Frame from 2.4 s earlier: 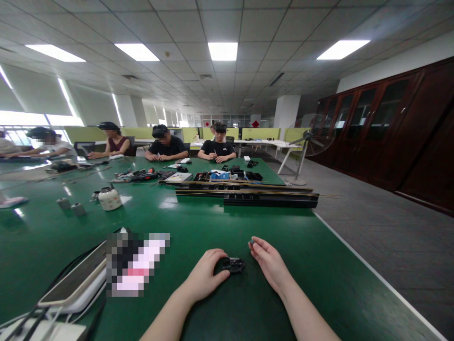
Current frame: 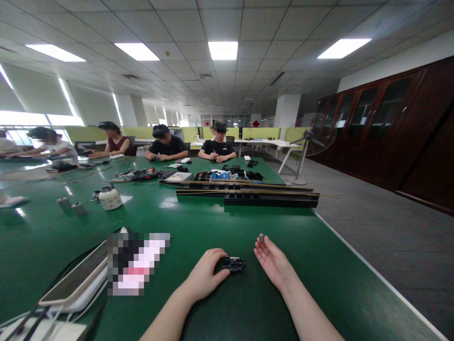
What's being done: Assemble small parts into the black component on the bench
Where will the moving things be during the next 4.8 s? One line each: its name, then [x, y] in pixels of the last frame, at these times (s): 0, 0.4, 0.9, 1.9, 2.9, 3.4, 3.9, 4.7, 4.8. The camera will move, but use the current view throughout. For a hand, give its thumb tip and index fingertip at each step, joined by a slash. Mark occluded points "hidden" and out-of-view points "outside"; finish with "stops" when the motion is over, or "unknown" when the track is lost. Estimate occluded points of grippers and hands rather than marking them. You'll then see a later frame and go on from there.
small grey scroll wheel: [262, 237] [263, 237] [262, 237] [262, 237] [256, 239] [241, 250] [233, 261] stops
right hand: [265, 238]/[263, 236] [264, 238]/[264, 236] [264, 237]/[264, 236] [264, 237]/[264, 236] [259, 240]/[257, 238] [242, 253]/[241, 248] [234, 274]/[231, 266] [256, 241]/[254, 240] [256, 241]/[255, 240]

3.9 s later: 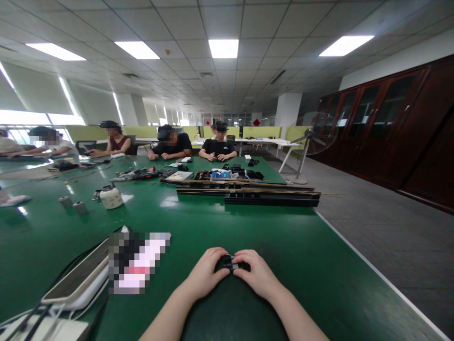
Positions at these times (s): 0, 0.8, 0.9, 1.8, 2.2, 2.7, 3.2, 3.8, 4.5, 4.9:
right hand: [235, 273]/[232, 265] [257, 240]/[255, 239] [257, 241]/[255, 239] [257, 241]/[256, 239] [258, 241]/[256, 239] [256, 241]/[254, 240] [248, 246]/[248, 244] [236, 272]/[232, 262] [236, 271]/[232, 264] [237, 265]/[234, 258]

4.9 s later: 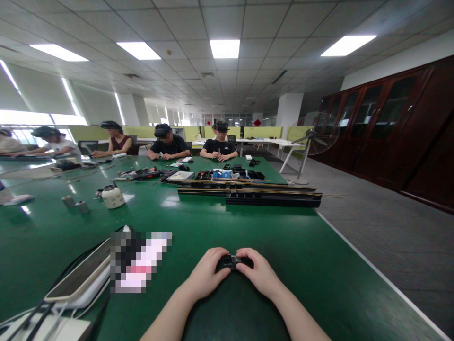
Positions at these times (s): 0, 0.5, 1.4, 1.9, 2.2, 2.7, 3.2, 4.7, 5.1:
small grey scroll wheel: [236, 258] [243, 249] [256, 238] [260, 237] stops
right hand: [238, 265]/[235, 259] [243, 253]/[243, 248] [258, 240]/[257, 236] [262, 239]/[261, 236] stops

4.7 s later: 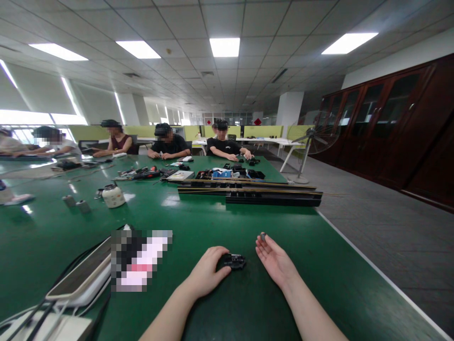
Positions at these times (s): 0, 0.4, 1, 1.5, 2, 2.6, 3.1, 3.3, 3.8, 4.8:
small grey scroll wheel: [262, 235] [262, 235] [260, 235] [254, 239] [248, 243] [237, 256] [235, 260] [239, 259] stops
right hand: [265, 237]/[265, 235] [265, 237]/[264, 234] [262, 238]/[262, 234] [256, 241]/[256, 237] [250, 246]/[249, 240] [238, 261]/[237, 253] [238, 273]/[233, 261] [242, 256]/[241, 247] [262, 238]/[261, 235] [262, 239]/[261, 236]

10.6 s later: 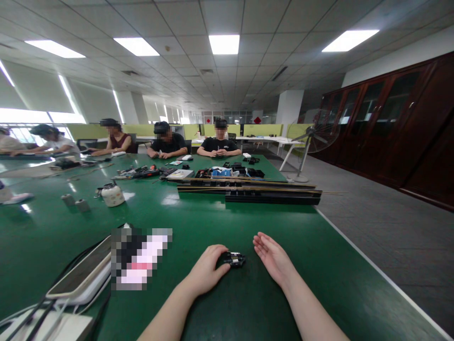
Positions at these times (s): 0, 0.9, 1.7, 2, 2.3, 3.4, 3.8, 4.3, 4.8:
small grey scroll wheel: [239, 257] [239, 257] [239, 257] [239, 257] [239, 257] [236, 257] [235, 256] [239, 252] [247, 242]
right hand: [261, 237]/[261, 234] [260, 237]/[260, 234] [260, 237]/[260, 234] [259, 237]/[258, 235] [258, 237]/[257, 236] [237, 268]/[233, 259] [237, 268]/[233, 261] [239, 256]/[238, 249] [247, 245]/[248, 240]

